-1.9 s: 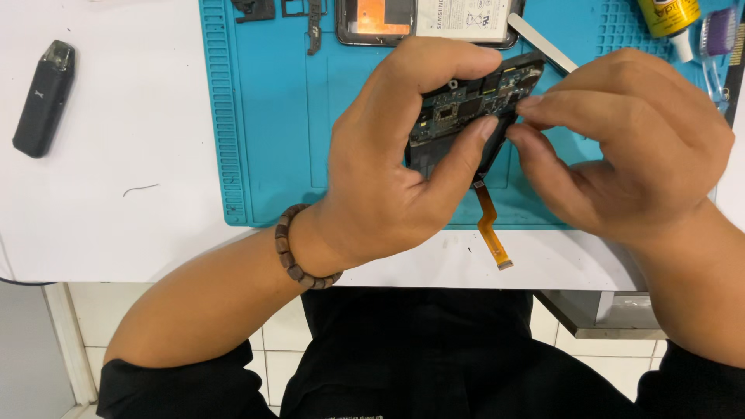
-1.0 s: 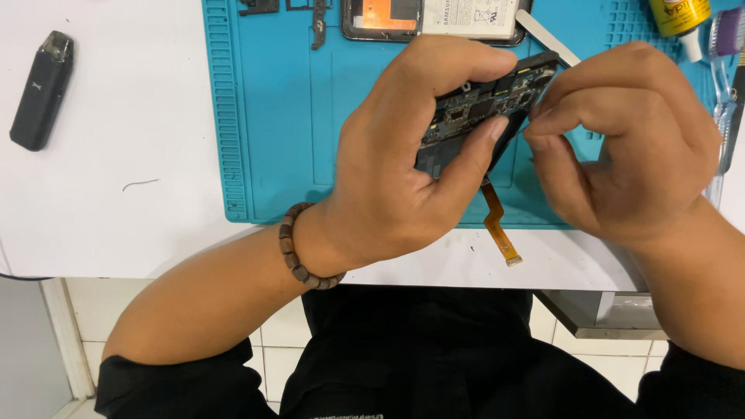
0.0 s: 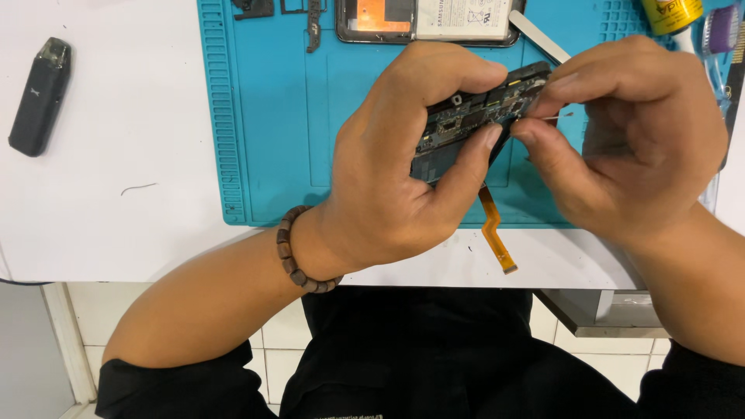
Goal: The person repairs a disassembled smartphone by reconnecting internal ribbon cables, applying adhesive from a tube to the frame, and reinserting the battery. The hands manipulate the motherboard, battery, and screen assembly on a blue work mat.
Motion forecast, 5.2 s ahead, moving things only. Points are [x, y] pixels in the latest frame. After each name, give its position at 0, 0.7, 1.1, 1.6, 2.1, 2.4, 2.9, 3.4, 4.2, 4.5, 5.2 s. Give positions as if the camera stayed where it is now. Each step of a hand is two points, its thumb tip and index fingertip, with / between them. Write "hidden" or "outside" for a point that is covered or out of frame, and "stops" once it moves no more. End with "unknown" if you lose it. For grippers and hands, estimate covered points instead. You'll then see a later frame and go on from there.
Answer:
black phone frame with motherboard and orange ribbon cable: [473, 122] [475, 133] [472, 143] [475, 151] [477, 154] [475, 152] [477, 154] [481, 157] [479, 151] [481, 151] [477, 144]
left hand: [489, 122]/[490, 76] [492, 130]/[493, 92] [501, 142]/[485, 108] [508, 146]/[491, 116] [510, 154]/[495, 120] [508, 146]/[491, 117] [508, 150]/[493, 120] [499, 152]/[496, 130] [502, 147]/[494, 124] [499, 147]/[501, 124] [497, 143]/[497, 112]
right hand: [519, 117]/[569, 88] [525, 124]/[576, 94] [523, 143]/[565, 106] [518, 145]/[540, 122] [520, 142]/[540, 125] [516, 145]/[541, 127] [519, 144]/[541, 124] [518, 143]/[539, 126] [517, 147]/[538, 122] [517, 152]/[541, 122] [518, 163]/[536, 122]

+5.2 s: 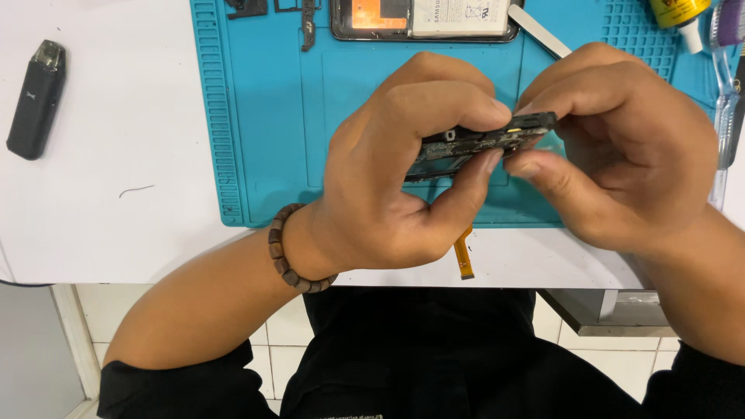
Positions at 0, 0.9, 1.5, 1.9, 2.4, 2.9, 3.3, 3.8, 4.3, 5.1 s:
black phone frame with motherboard and orange ribbon cable: [471, 145] [469, 131] [471, 133] [471, 134] [474, 138] [482, 145] [488, 155] [474, 143] [473, 137] [468, 126]
left hand: [492, 144]/[489, 114] [485, 127]/[485, 96] [487, 132]/[491, 100] [490, 135]/[488, 101] [493, 136]/[493, 103] [492, 140]/[496, 121] [491, 148]/[498, 136] [486, 135]/[491, 108] [494, 130]/[487, 99] [495, 120]/[508, 144]
right hand: [515, 164]/[533, 122] [532, 129]/[524, 132] [520, 125]/[525, 131] [509, 137]/[567, 127] [512, 141]/[564, 127] [514, 151]/[594, 108] [516, 162]/[595, 116] [512, 156]/[576, 109] [519, 147]/[581, 105] [521, 149]/[556, 118]

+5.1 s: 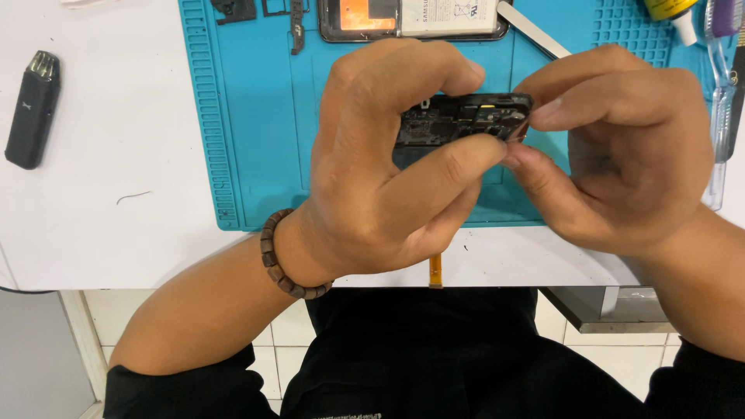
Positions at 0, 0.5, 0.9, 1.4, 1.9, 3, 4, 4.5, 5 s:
black phone frame with motherboard and orange ribbon cable: [454, 126] [456, 120] [462, 119] [446, 129] [455, 133] [488, 131] [494, 126] [489, 127] [479, 141]
left hand: [478, 120]/[490, 143] [473, 113]/[486, 135] [464, 115]/[480, 132] [474, 135]/[450, 67] [490, 135]/[474, 84] [477, 139]/[488, 104] [478, 132]/[495, 111] [483, 124]/[491, 114] [474, 121]/[506, 140]
right hand: [509, 148]/[543, 116] [511, 135]/[527, 131] [505, 141]/[539, 128] [516, 131]/[559, 104] [517, 140]/[570, 98] [518, 145]/[560, 101] [521, 136]/[525, 105] [519, 141]/[529, 108] [524, 150]/[538, 126]

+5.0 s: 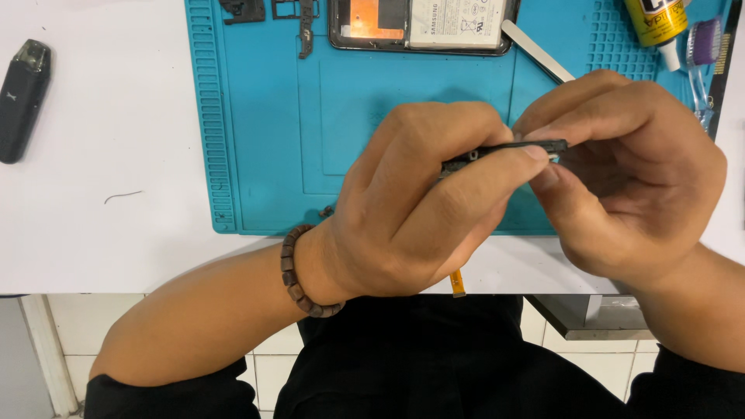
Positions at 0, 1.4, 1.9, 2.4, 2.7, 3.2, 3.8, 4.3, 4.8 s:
black phone frame with motherboard and orange ribbon cable: [495, 151] [504, 160] [501, 158] [506, 162] [500, 152] [500, 156] [504, 159] [501, 143] [498, 133]
left hand: [495, 133]/[531, 152] [508, 161]/[543, 159] [505, 154]/[538, 160] [514, 172]/[540, 161] [504, 143]/[537, 154] [498, 144]/[538, 157] [505, 160]/[544, 160] [515, 153]/[537, 146] [497, 144]/[530, 136]
right hand: [534, 162]/[548, 140] [547, 162]/[567, 146] [541, 162]/[561, 142] [547, 161]/[559, 144] [541, 157]/[555, 139] [546, 162]/[560, 142] [544, 162]/[562, 148] [546, 153]/[554, 135] [527, 155]/[535, 125]

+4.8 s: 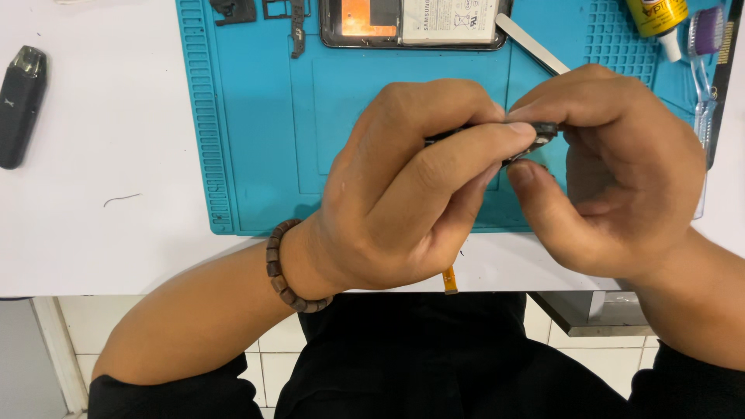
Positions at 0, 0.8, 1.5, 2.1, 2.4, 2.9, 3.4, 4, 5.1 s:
black phone frame with motherboard and orange ribbon cable: [489, 130] [485, 131] [482, 126] [481, 126] [483, 128] [480, 131] [478, 125] [462, 118] [492, 126]
left hand: [486, 142]/[518, 134] [474, 131]/[521, 133] [478, 131]/[504, 109] [480, 132]/[507, 115] [484, 143]/[509, 126] [474, 136]/[515, 134] [480, 131]/[514, 122] [485, 121]/[482, 139] [472, 126]/[484, 146]
right hand: [521, 152]/[528, 121] [517, 153]/[526, 129] [502, 152]/[501, 139] [508, 145]/[504, 136] [515, 147]/[511, 147] [507, 149]/[514, 152] [506, 148]/[514, 144] [502, 147]/[498, 130] [501, 161]/[499, 135]

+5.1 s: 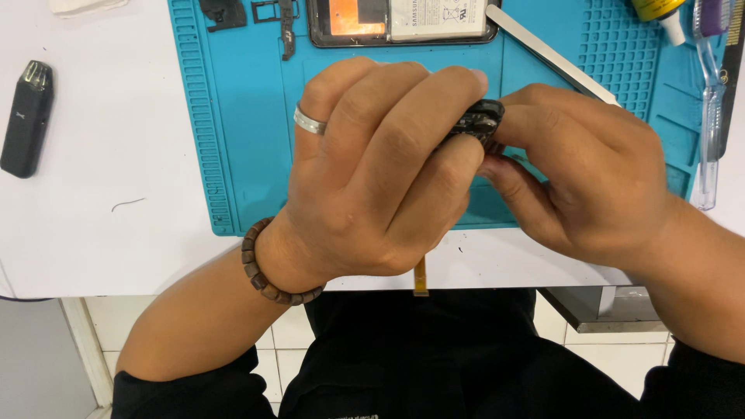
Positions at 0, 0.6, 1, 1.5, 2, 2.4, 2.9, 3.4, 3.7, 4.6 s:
black phone frame with motherboard and orange ribbon cable: [468, 122] [487, 132] [480, 130] [439, 144] [462, 155] [464, 155] [483, 142] [440, 120] [445, 135] [453, 96]
left hand: [437, 124]/[457, 144] [442, 156]/[460, 147] [434, 137]/[453, 150] [443, 144]/[442, 94] [433, 160]/[472, 162] [436, 159]/[476, 167] [445, 156]/[466, 130] [413, 81]/outside [423, 82]/[423, 27] [405, 44]/outside
right hand: [484, 157]/[482, 130] [480, 162]/[480, 140] [483, 165]/[476, 140] [490, 148]/[480, 141] [484, 163]/[487, 158] [485, 161]/[486, 155] [485, 161]/[482, 143] [500, 113]/[482, 99] [493, 111]/[468, 95] [464, 163]/[490, 17]

